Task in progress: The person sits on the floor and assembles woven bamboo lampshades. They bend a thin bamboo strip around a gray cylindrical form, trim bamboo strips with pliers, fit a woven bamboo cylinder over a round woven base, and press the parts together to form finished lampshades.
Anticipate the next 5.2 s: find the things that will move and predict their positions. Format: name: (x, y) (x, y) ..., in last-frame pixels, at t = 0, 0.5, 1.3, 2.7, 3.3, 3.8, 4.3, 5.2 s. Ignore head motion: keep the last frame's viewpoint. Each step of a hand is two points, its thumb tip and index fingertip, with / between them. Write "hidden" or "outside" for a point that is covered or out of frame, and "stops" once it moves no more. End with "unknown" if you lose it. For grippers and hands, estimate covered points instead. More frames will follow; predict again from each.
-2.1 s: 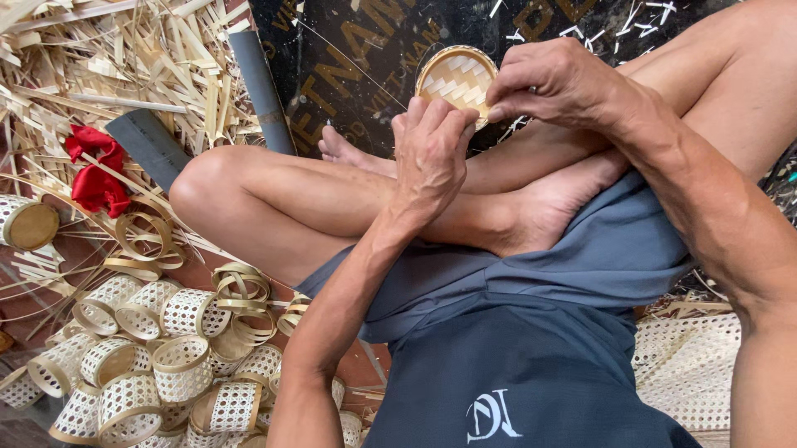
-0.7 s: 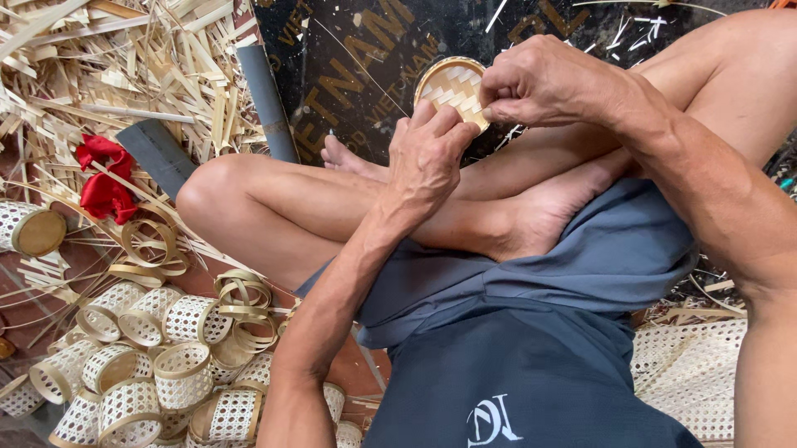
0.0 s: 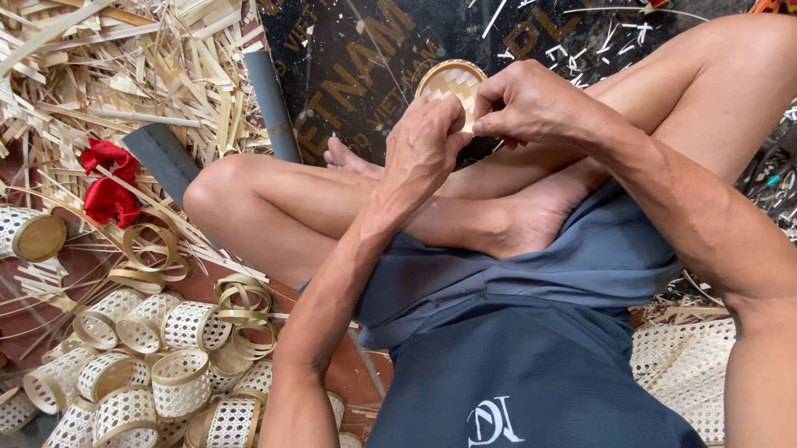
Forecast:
small woven bamboo lampshade with round base: (453, 96) (453, 83) (450, 92) (480, 142) (487, 137) (482, 138) (495, 142) (502, 122)
left hand: (466, 135)/(450, 129) (443, 139)/(451, 126) (469, 130)/(463, 118) (476, 184)/(469, 172) (465, 154)/(452, 140) (463, 131)/(452, 119) (490, 166)/(474, 151) (482, 133)/(473, 120)
right hand: (476, 128)/(485, 130) (483, 104)/(480, 101) (481, 104)/(493, 95) (512, 172)/(514, 158) (512, 152)/(525, 126) (488, 121)/(491, 106) (517, 147)/(518, 135) (533, 143)/(544, 129)

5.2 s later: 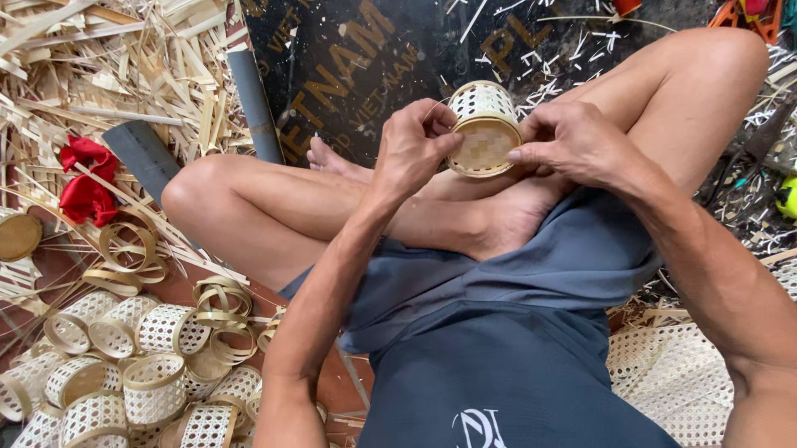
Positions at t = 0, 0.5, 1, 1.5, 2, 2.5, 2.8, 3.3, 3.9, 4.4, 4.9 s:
small woven bamboo lampshade with round base: (483, 129) (492, 135) (500, 113) (495, 113) (443, 72) (452, 110) (451, 101) (451, 165) (457, 247) (428, 252) (462, 271)
left hand: (464, 140)/(455, 128) (492, 164)/(484, 146) (467, 119)/(469, 103) (459, 100)/(465, 87) (444, 125)/(417, 60) (348, 115)/(331, 73) (282, 95)/(231, 65) (374, 166)/(406, 124) (367, 239)/(426, 193) (372, 208)/(361, 187) (455, 256)/(445, 237)
right hand: (512, 150)/(523, 137) (522, 155)/(527, 141) (530, 91)/(537, 92) (520, 83)/(525, 86) (515, 90)/(507, 78) (503, 67)/(497, 69) (490, 80)/(491, 60) (510, 156)/(506, 133) (517, 207)/(504, 183) (480, 218)/(471, 213) (459, 226)/(457, 222)

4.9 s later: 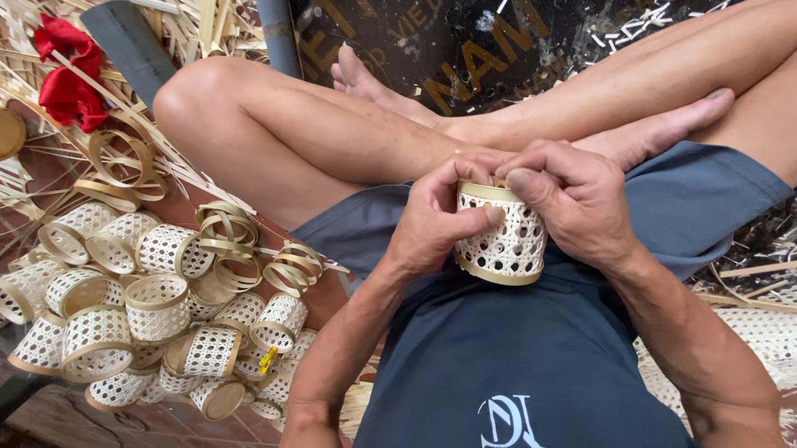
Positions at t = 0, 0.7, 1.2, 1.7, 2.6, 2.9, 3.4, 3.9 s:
small woven bamboo lampshade with round base: (501, 231) (505, 234) (506, 233) (506, 194) (562, 226) (523, 28) (519, 24) (517, 16)
left hand: (499, 215)/(489, 191) (510, 226)/(504, 208) (505, 225)/(499, 208) (451, 156)/(469, 150) (475, 179)/(499, 166) (457, 35)/(472, 21) (455, 47)/(454, 38) (507, 61)/(489, 63)
right hand: (510, 180)/(508, 175) (521, 217)/(521, 204) (519, 221)/(517, 206) (568, 207)/(521, 136) (619, 169)/(561, 140) outside outside outside

